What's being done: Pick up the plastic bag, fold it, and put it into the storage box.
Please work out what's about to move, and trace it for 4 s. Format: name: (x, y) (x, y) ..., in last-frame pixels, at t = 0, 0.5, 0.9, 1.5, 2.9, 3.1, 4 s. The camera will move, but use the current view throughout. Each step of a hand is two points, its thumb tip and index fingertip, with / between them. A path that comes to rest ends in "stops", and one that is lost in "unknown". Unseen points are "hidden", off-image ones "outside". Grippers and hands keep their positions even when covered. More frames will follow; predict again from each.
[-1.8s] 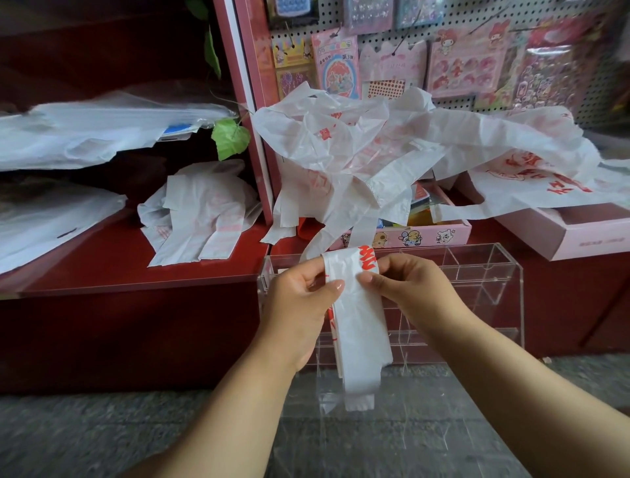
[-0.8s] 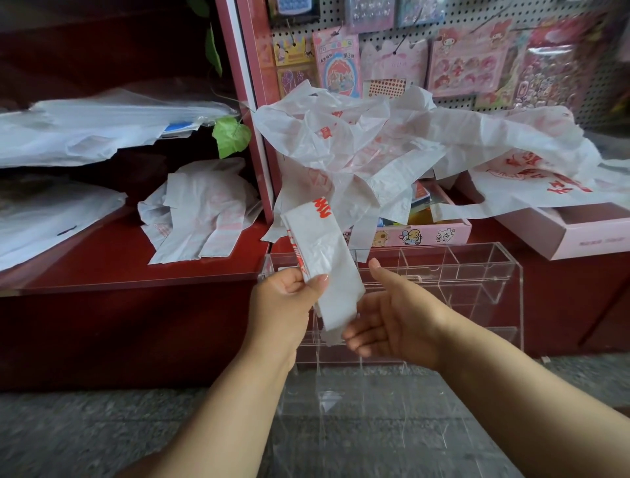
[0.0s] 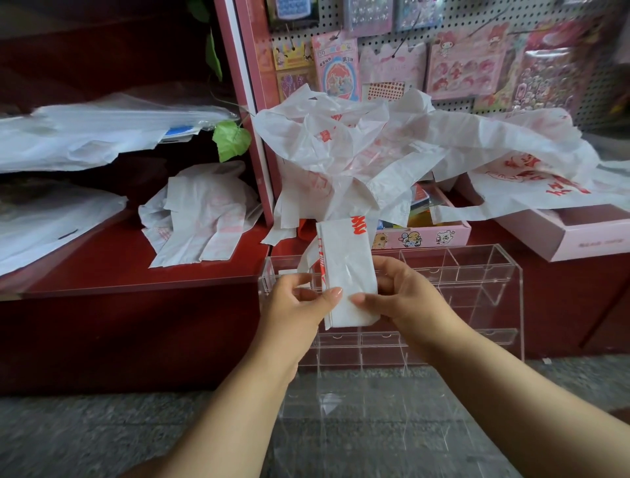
white plastic bag with red print: (348, 271) (327, 267) (349, 263) (346, 272) (304, 262) (287, 242) (291, 283)
left hand: (339, 287)/(325, 277) (329, 291)/(331, 288) (338, 286)/(342, 277) (346, 283)/(340, 291) (293, 239)/(295, 239) (269, 221)/(270, 223) (279, 259)/(276, 272)
right hand: (350, 299)/(352, 266) (340, 303)/(348, 278) (356, 288)/(352, 296) (350, 282)/(348, 287) (309, 240)/(315, 246) (287, 224)/(292, 229) (294, 261)/(306, 272)

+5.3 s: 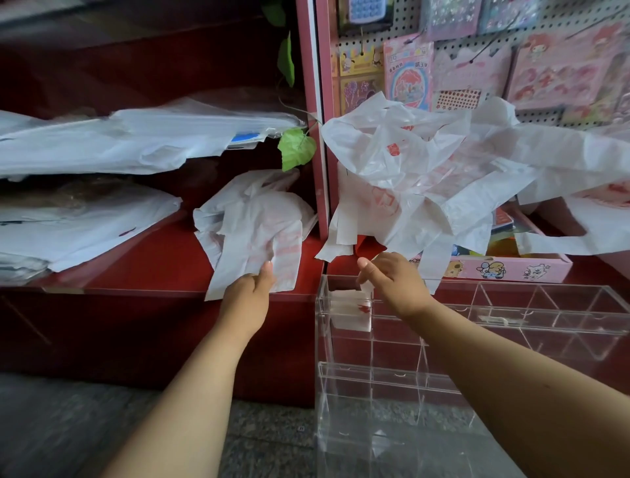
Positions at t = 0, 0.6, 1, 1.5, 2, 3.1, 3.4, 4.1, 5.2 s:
white plastic bag with faint red print: (260, 237) (284, 298) (402, 361) (428, 358) (472, 360) (450, 364) (454, 353) (463, 346) (443, 341)
left hand: (270, 259)/(277, 289) (320, 256)/(361, 276) (308, 306)/(302, 319) (324, 339)/(320, 341) (358, 334)/(346, 332) (339, 299)/(337, 282) (336, 309)/(341, 302) (326, 281)/(319, 288) (340, 336)/(350, 324)
right hand: (360, 255)/(361, 286) (363, 253)/(350, 279) (460, 277)/(436, 279) (493, 297)/(471, 301) (522, 283)/(488, 290) (531, 327)/(531, 301) (543, 299)/(549, 297) (565, 270)/(560, 278) (525, 308)/(516, 304)

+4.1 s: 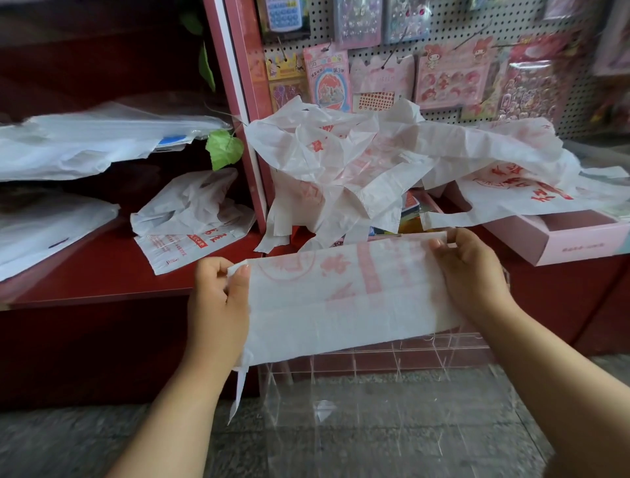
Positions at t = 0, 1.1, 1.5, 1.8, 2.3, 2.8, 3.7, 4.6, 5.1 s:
white plastic bag with faint red print: (345, 298) (336, 297) (341, 288) (340, 286) (336, 294) (339, 321) (343, 298) (344, 299) (321, 323)
left hand: (244, 262)/(238, 269) (266, 311)/(274, 300) (276, 310)/(278, 285) (274, 307)/(276, 278) (259, 295)/(268, 291) (305, 332)/(314, 322) (328, 273)/(315, 307) (328, 284)/(332, 301) (308, 265)/(295, 262)
right hand: (436, 236)/(434, 243) (415, 270)/(406, 267) (421, 278)/(413, 262) (424, 281)/(419, 257) (415, 273)/(413, 268) (376, 213)/(378, 218) (343, 284)/(359, 265) (346, 288)/(360, 295) (323, 318)/(335, 313)

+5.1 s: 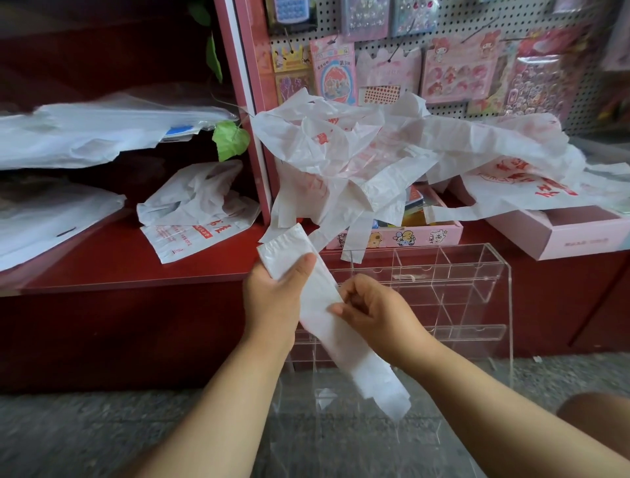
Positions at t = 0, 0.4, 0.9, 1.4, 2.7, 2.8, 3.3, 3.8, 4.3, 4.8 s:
white plastic bag with faint red print: (325, 310) (336, 305) (339, 310) (346, 326) (346, 330) (346, 332) (352, 328) (341, 325) (357, 312) (318, 281)
left hand: (313, 253)/(300, 251) (330, 270)/(329, 269) (338, 267)/(332, 286) (332, 268)/(321, 291) (338, 285)/(323, 308) (337, 286)/(328, 303) (341, 290)/(336, 300) (312, 271)/(308, 266) (351, 308)/(352, 309) (311, 278)/(315, 275)
right hand: (326, 305)/(339, 301) (338, 304)/(335, 298) (347, 285)/(360, 239) (352, 274)/(360, 243) (356, 275)/(363, 259) (355, 275)/(363, 257) (352, 266)/(358, 261) (334, 290)/(339, 302) (356, 272)/(353, 280) (343, 330)/(352, 329)

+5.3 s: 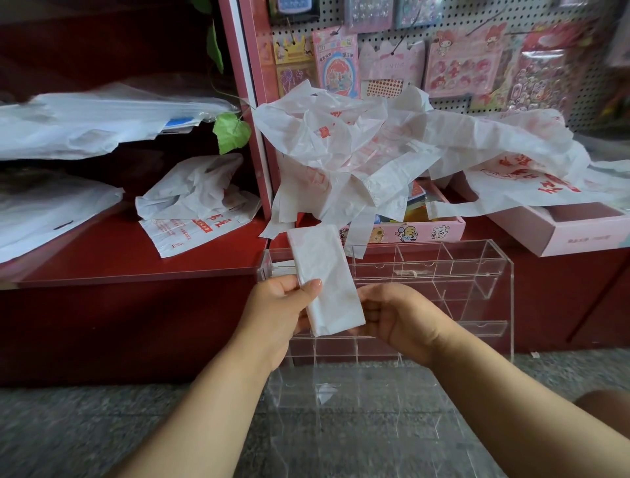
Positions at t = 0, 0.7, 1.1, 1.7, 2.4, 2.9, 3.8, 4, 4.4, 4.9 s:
white plastic bag with faint red print: (326, 280) (329, 291) (342, 301) (342, 267) (361, 289) (357, 305) (331, 244) (331, 261) (332, 275) (335, 280)
left hand: (318, 281)/(324, 278) (331, 289)/(335, 288) (341, 301)/(342, 301) (334, 284)/(342, 285) (347, 294)/(337, 317) (343, 284)/(339, 281) (319, 234)/(321, 231) (323, 250)/(322, 251) (323, 254)/(314, 268) (318, 247)/(316, 263)
right hand: (361, 298)/(338, 304) (345, 310)/(349, 274) (349, 291)/(357, 303) (351, 286)/(355, 293) (366, 270)/(373, 283) (355, 285)/(370, 279) (339, 230)/(342, 235) (342, 250)/(345, 254) (340, 257)/(343, 259) (343, 250)/(349, 262)

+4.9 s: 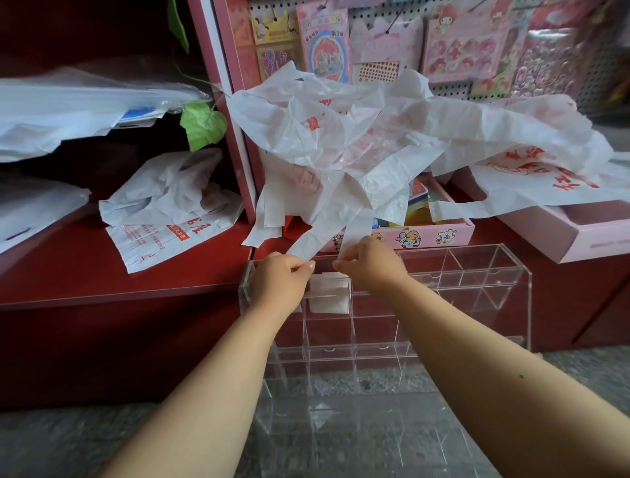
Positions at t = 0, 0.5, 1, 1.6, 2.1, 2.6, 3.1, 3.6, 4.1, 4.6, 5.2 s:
crumpled white plastic bag with red print: (321, 138) (321, 138) (321, 136) (337, 116) (355, 224) (392, 279) (394, 281) (390, 291) (348, 306) (324, 314) (323, 304)
left hand: (309, 258)/(307, 277) (287, 229)/(292, 246) (263, 107)/(263, 125) outside/(274, 18) (317, 229)/(323, 207) (371, 349)/(376, 304) (327, 191)/(307, 184) (315, 219)/(313, 212) (189, 257)/(203, 245) (178, 267)/(193, 257) (159, 268)/(176, 255)
right hand: (337, 261)/(344, 274) (340, 246)/(341, 256) (330, 225)/(329, 237) (373, 163)/(372, 181) (418, 222)/(405, 223) (453, 213)/(439, 222) (457, 234)/(442, 237) (468, 233)/(446, 233) (498, 212)/(462, 207) (475, 231)/(463, 233) (512, 220)/(512, 232)

